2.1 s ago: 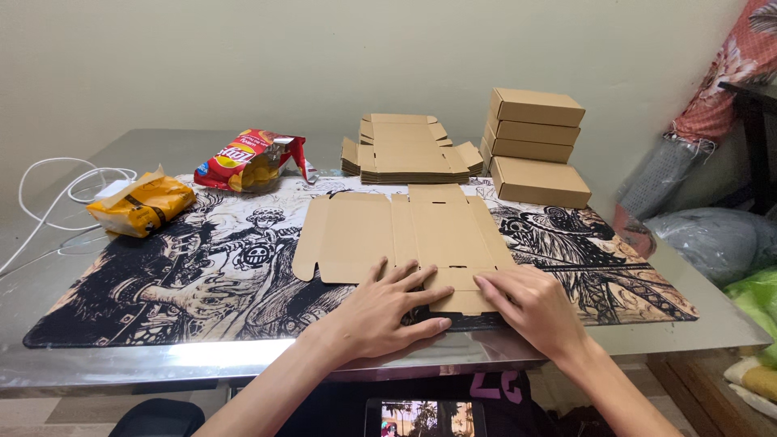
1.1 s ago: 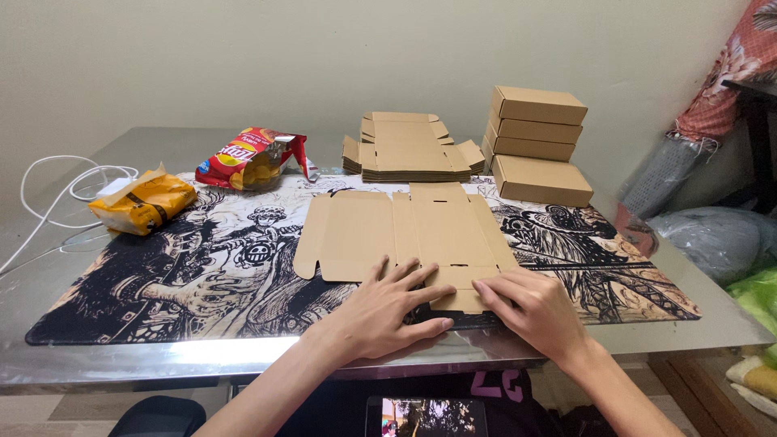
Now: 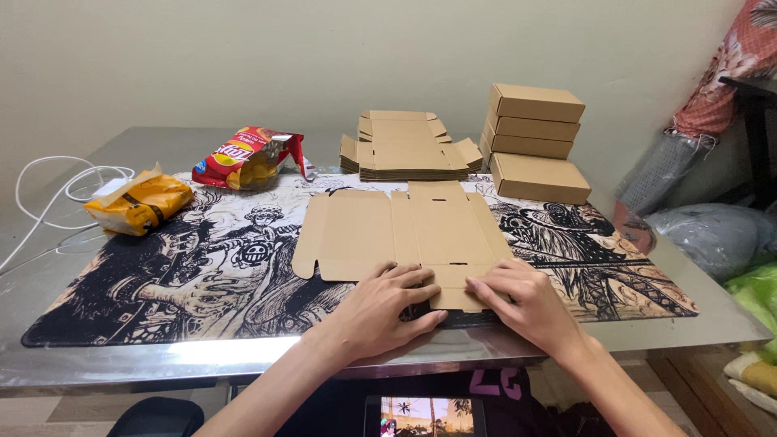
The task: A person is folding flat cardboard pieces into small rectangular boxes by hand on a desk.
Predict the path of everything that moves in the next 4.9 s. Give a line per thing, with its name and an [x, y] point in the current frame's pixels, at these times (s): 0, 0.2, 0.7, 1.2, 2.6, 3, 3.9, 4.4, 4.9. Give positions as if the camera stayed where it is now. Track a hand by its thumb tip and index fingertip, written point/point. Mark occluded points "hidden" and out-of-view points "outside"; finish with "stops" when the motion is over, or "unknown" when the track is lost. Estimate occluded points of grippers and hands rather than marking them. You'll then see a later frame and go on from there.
flat brown cardboard box blank: [407, 238] [407, 238] [418, 238] [418, 238] [432, 241] stops
left hand: [444, 317]/[435, 303] [444, 321]/[438, 300] [444, 323]/[449, 289] stops
right hand: [472, 287]/[471, 292] [471, 292]/[468, 294] [475, 287]/[472, 290] [471, 291]/[471, 294] [459, 295]/[447, 278] [458, 297]/[448, 280] [467, 283]/[464, 278] [459, 290]/[452, 281] [455, 297]/[444, 279]

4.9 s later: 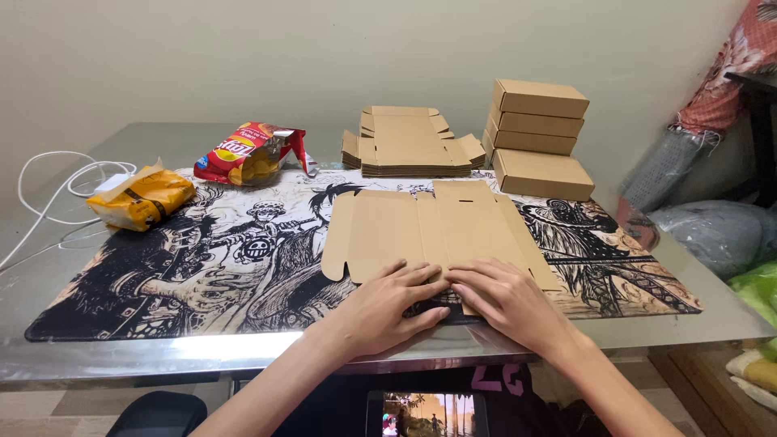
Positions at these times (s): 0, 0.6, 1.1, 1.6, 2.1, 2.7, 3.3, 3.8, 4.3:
flat brown cardboard box blank: [433, 238] [434, 239] [437, 240] [450, 242] [457, 244] stops
left hand: [445, 315]/[452, 283] [444, 314]/[452, 284] [442, 313]/[448, 285] [443, 310]/[448, 286] [440, 305]/[445, 285] [436, 305]/[435, 279] [434, 306]/[434, 280] [433, 305]/[432, 280] [433, 304]/[427, 282]
right hand: [457, 293]/[446, 276] [449, 281]/[439, 273] [450, 276]/[436, 272] [458, 270]/[452, 269] [455, 273]/[446, 272] [447, 280]/[437, 279] stops

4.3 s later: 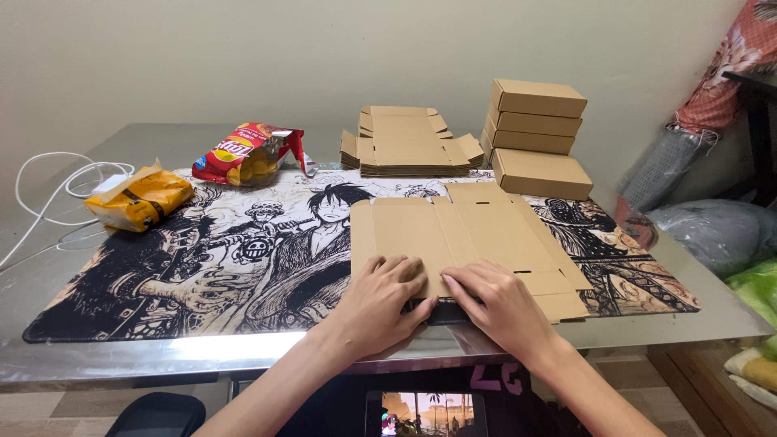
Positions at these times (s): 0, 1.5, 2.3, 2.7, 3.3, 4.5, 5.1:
flat brown cardboard box blank: [456, 244] [460, 247] [474, 254] [468, 256] [466, 252] [468, 264] [459, 259]
left hand: [432, 304]/[426, 282] [403, 285]/[381, 274] [415, 281]/[389, 262] [401, 286]/[391, 256] [397, 278]/[385, 241] [399, 286]/[372, 288] [365, 263]/[368, 240]
right hand: [448, 280]/[438, 279] [444, 281]/[437, 285] [446, 301]/[438, 287] [444, 298]/[436, 290] [439, 297]/[434, 290] [430, 296]/[423, 266] [371, 252]/[362, 233]

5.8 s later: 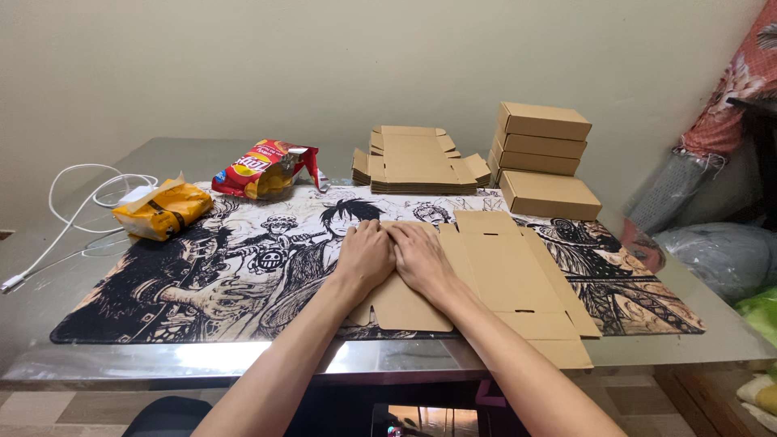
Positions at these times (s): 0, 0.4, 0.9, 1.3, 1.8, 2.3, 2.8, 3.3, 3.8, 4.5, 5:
flat brown cardboard box blank: [466, 276] [465, 275] [453, 273] [452, 273] [455, 272] [452, 274] [448, 273] [447, 272] [430, 274] [422, 272] [417, 275]
left hand: [393, 246]/[382, 241] [392, 246]/[384, 239] [376, 240]/[376, 241] [379, 244]/[377, 242] [378, 239]/[377, 240] [379, 237]/[373, 240] [395, 237]/[373, 222] [397, 236]/[384, 224] [400, 237]/[377, 224] [423, 240]/[390, 235] [429, 244]/[421, 243]
right hand: [397, 245]/[386, 233] [400, 243]/[391, 238] [386, 240]/[382, 237] [392, 240]/[402, 237] [414, 234]/[408, 232] [412, 237]/[407, 235] [419, 237]/[417, 230] [420, 237]/[418, 230] [412, 242]/[408, 234] [438, 241]/[432, 230] [437, 235]/[430, 225]

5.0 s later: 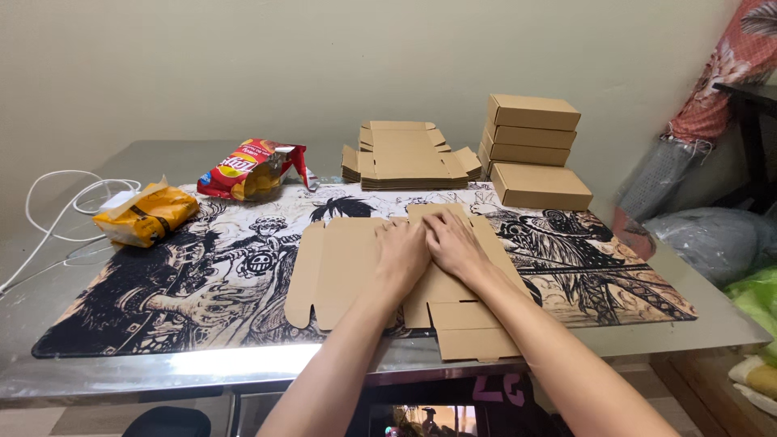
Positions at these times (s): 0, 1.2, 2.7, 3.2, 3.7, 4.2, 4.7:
flat brown cardboard box blank: [409, 271] [388, 271] [390, 260] stops
left hand: [420, 239]/[412, 238] [420, 231]/[417, 221] [430, 235]/[427, 238] [429, 237]/[424, 239] [442, 242]/[437, 243] [435, 237]/[428, 239] [435, 238]/[427, 238]
right hand: [428, 230]/[421, 220] [432, 232]/[444, 213] [448, 234]/[440, 224] [467, 230]/[462, 225] [460, 232]/[454, 222] [452, 237]/[447, 222] [451, 236]/[445, 222]

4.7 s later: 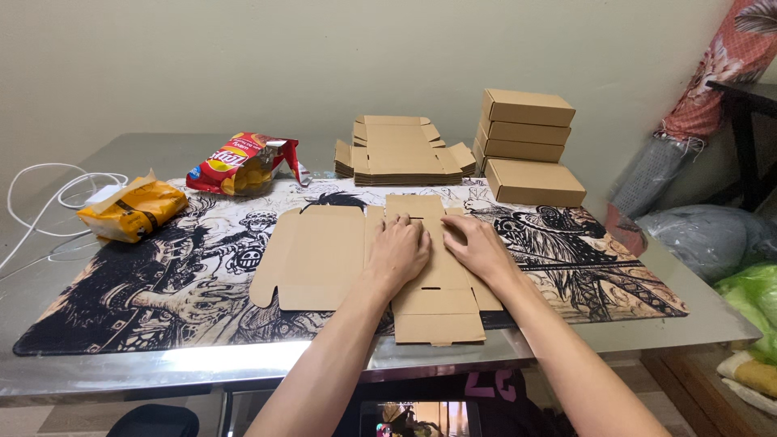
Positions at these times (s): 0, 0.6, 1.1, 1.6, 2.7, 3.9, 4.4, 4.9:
left hand: [427, 235]/[420, 235] [424, 230]/[416, 231] [426, 234]/[414, 226] [427, 236]/[406, 219] [427, 244]/[403, 221] [425, 274]/[393, 228] [422, 272]/[390, 253] [396, 292]/[396, 277]
right hand: [443, 233]/[438, 219] [445, 234]/[439, 229] [441, 233]/[438, 227] [431, 241]/[431, 224] [458, 243]/[438, 223] [463, 272]/[459, 236] [474, 279]/[462, 264] [474, 278]/[463, 267]

